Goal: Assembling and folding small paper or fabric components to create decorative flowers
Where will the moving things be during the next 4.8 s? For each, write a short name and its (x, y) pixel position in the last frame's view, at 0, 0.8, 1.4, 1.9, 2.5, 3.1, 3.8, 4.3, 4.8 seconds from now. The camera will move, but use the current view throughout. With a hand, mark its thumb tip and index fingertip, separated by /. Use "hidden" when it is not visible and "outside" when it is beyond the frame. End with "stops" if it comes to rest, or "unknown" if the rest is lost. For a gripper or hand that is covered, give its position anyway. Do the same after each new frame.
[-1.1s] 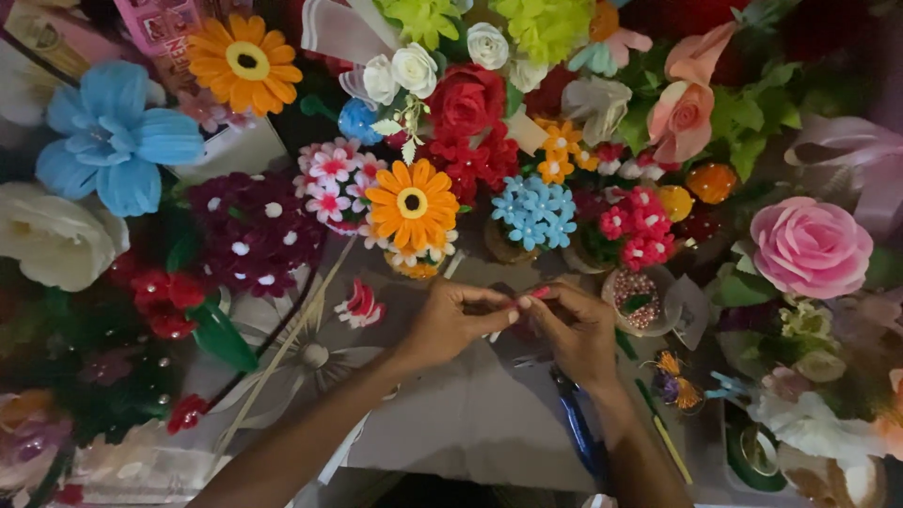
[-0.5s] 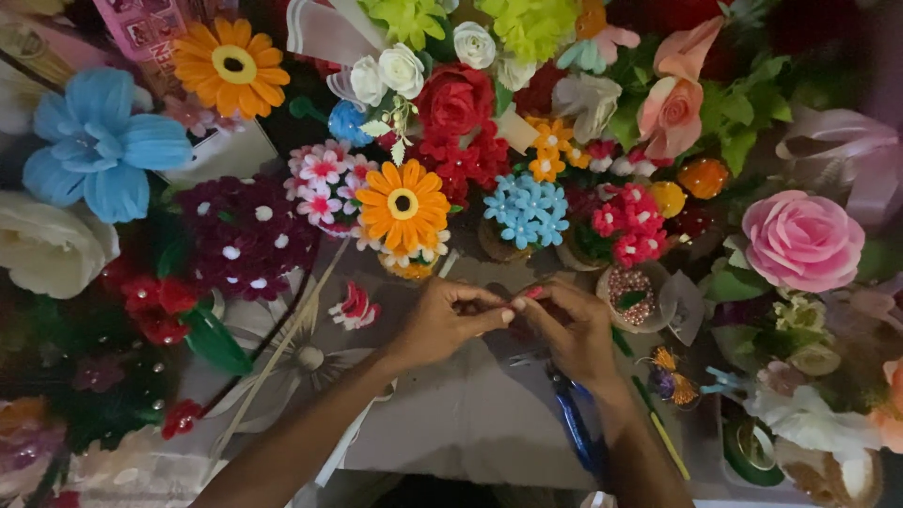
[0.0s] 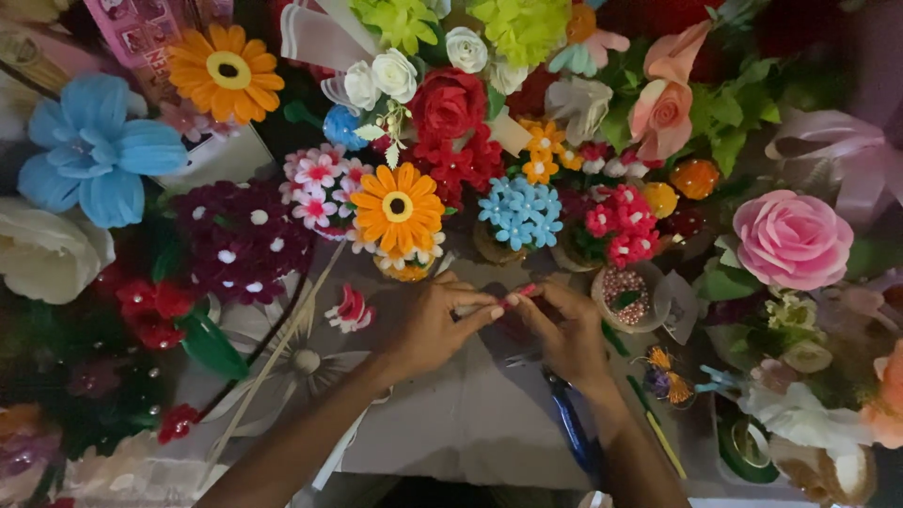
red and white pipe cleaner piece: (505, 301) (498, 296) (493, 307) (494, 321) (497, 314) stops
left hand: (499, 311)/(500, 306) (498, 308)/(499, 305) (489, 316)/(486, 322) (494, 326)/(484, 333) (491, 314)/(493, 322) (498, 317)/(496, 314) (498, 320)/(500, 320) (495, 315)/(506, 314) (495, 314)/(500, 319)
right hand: (504, 297)/(511, 304) (507, 299)/(506, 310) (506, 322)/(518, 263) (502, 330)/(495, 314) (505, 316)/(498, 310) (504, 317)/(502, 308) (506, 315)/(505, 314) (503, 314)/(504, 308) (507, 316)/(507, 316)

